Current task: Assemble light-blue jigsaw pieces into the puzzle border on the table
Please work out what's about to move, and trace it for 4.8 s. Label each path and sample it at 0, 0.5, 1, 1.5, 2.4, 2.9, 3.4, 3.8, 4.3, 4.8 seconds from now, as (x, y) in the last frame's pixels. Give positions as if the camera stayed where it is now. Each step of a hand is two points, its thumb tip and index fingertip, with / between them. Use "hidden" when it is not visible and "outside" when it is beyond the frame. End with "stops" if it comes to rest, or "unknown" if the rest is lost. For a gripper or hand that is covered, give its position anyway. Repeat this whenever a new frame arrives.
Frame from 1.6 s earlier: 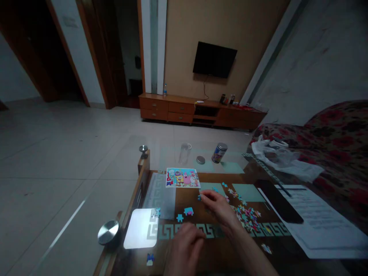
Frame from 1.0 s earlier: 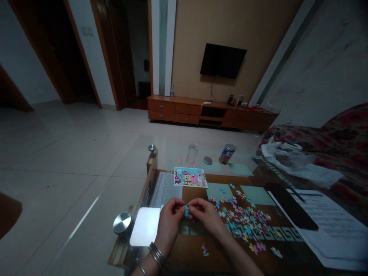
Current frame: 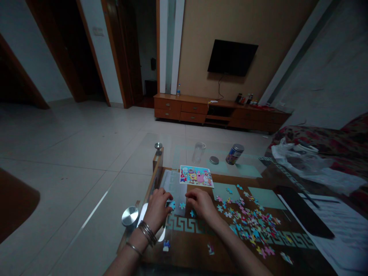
right hand: (190, 200)/(185, 198) (186, 207)/(182, 204) (190, 204)/(187, 204) (187, 210)/(184, 208) (194, 204)/(188, 204) (188, 212)/(183, 210) (187, 211)/(184, 210) (187, 211)/(185, 210) (186, 212)/(185, 209) (188, 210)/(181, 212)

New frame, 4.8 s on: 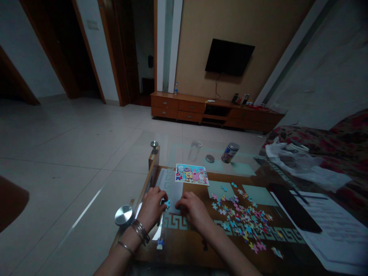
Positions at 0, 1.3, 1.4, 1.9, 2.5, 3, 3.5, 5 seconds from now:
light-blue jigsaw piece: hidden (179, 208) (179, 208) (179, 208) (179, 214) (180, 224) stops
left hand: (163, 205)/(166, 202) (163, 205)/(167, 202) (163, 205)/(167, 202) (162, 205)/(166, 201) (162, 205)/(167, 202) (162, 205)/(166, 201) (180, 225)/(184, 224) (230, 230)/(230, 224)
right hand: (183, 208)/(176, 209) (183, 209)/(180, 207) (183, 209)/(180, 207) (185, 202)/(180, 205) (181, 214)/(180, 211) (215, 205)/(208, 202) (261, 212)/(255, 209) (238, 220)/(231, 215)

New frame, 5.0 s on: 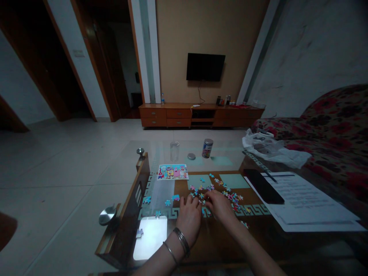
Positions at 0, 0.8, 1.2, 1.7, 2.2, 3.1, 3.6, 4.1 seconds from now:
left hand: (200, 210)/(202, 206) (197, 206)/(199, 207) (193, 208)/(198, 208) (194, 211)/(199, 211) (199, 214)/(203, 216) (201, 238)/(203, 241) unknown
right hand: (210, 202)/(205, 200) (211, 203)/(206, 202) (223, 199)/(219, 199) (224, 216)/(217, 212) (215, 216)/(211, 213) (221, 192)/(218, 194) (208, 172)/(211, 171) (201, 175)/(201, 176)

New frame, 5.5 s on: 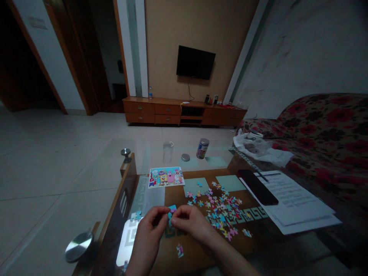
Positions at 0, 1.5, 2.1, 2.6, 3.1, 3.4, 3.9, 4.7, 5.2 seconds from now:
light-blue jigsaw piece: (170, 216) (170, 212) (170, 214) (171, 216) (182, 241) (183, 243) (161, 207) (160, 220) (158, 221)
left hand: (170, 214)/(171, 213) (169, 214)/(170, 209) (171, 217)/(169, 215) (172, 216)/(169, 217) (182, 250)/(177, 242) (177, 249)/(180, 241) (156, 207)/(160, 207) (155, 224)/(160, 219) (153, 224)/(159, 220)
right hand: (169, 222)/(174, 223) (169, 219)/(172, 222) (170, 213)/(173, 218) (171, 212)/(174, 218) (184, 238)/(184, 239) (181, 229)/(179, 229) (174, 214)/(167, 209) (170, 219)/(165, 218) (169, 218)/(165, 219)

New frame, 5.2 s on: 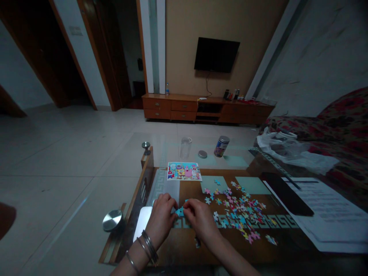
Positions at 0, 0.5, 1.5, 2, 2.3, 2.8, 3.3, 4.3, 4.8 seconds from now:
right hand: (188, 210)/(183, 211) (187, 215)/(183, 212) (187, 213)/(182, 211) (188, 213)/(181, 208) (185, 216)/(180, 210) (186, 224)/(184, 215) (187, 209)/(183, 210) (191, 217)/(184, 215) (189, 219)/(186, 215)

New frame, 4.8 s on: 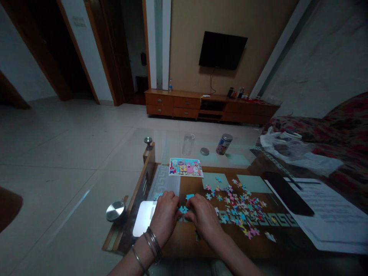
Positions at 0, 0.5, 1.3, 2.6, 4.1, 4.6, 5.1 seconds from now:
left hand: (177, 212)/(180, 209) (177, 212)/(180, 209) (177, 212)/(180, 209) (174, 208)/(180, 207) (157, 208)/(163, 207) (167, 216)/(172, 213) (165, 215)/(170, 214)
right hand: (190, 213)/(187, 209) (191, 214)/(185, 210) (188, 212)/(184, 208) (188, 209)/(184, 208) (188, 208)/(182, 209) (183, 209)/(180, 206) (187, 209)/(184, 207)

